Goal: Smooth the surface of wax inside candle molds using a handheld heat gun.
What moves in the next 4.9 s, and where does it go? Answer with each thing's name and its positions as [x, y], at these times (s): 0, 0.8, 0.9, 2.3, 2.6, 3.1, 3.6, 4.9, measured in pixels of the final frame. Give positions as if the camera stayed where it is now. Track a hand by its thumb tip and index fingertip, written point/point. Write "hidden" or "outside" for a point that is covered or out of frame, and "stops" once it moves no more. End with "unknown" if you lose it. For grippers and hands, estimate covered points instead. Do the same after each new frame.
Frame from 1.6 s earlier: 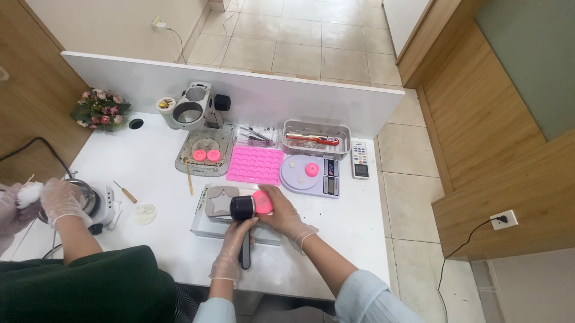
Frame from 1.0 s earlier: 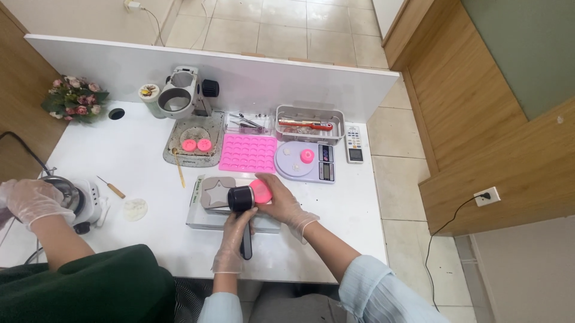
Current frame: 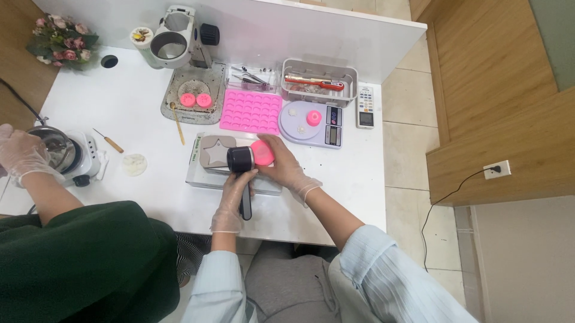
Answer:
black handheld heat gun: [241, 170] [241, 169] [240, 170] [239, 169] [240, 169] [239, 167] [242, 172] [239, 187]
large round pink silicone mold: [261, 153] [263, 153] [263, 153] [261, 157] [261, 158] [260, 156] [262, 158] [276, 156]
left hand: [255, 171]/[252, 173] [254, 170]/[252, 171] [253, 171]/[252, 172] [252, 170]/[251, 170] [252, 170]/[251, 170] [252, 169]/[251, 169] [254, 173]/[254, 173] [257, 194]/[255, 190]
right hand: [257, 168]/[260, 134] [256, 167]/[265, 135] [256, 167]/[265, 135] [255, 172]/[257, 142] [256, 174]/[255, 142] [259, 179]/[264, 140] [257, 174]/[269, 136] [278, 193]/[283, 115]

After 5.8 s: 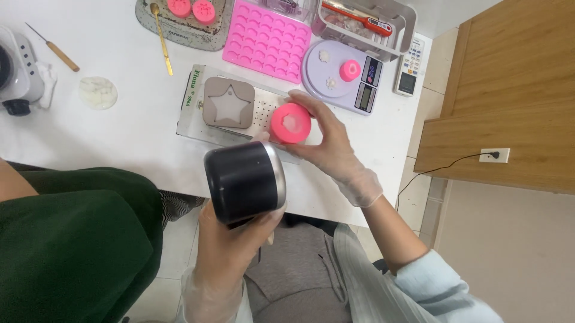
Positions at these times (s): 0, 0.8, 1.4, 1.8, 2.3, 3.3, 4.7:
black handheld heat gun: [244, 194] [245, 177] [246, 140] [244, 144] [243, 146] [243, 149] [242, 151]
large round pink silicone mold: [290, 124] [283, 109] [288, 105] stops
left hand: [284, 205]/[264, 152] [276, 191]/[268, 175] [271, 149]/[261, 140] [268, 152]/[259, 144] [267, 154]/[258, 146] [267, 155]/[259, 148] [264, 158]/[255, 151]
right hand: [283, 148]/[294, 94] [274, 134]/[288, 86] [281, 146]/[285, 101] [281, 145]/[285, 101] [281, 149]/[283, 101] [279, 143]/[285, 99] [280, 147]/[295, 99]

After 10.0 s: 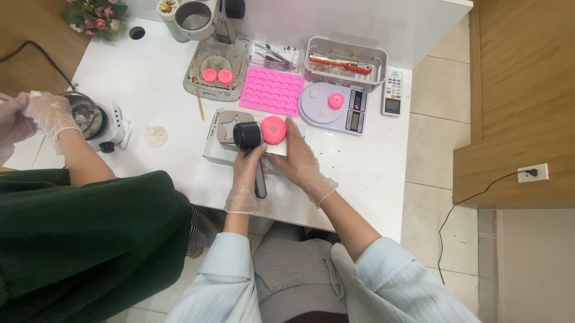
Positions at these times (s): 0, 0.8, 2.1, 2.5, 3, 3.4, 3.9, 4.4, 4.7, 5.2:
black handheld heat gun: [250, 146] [251, 151] [253, 152] [256, 154] [254, 153] [254, 154] stops

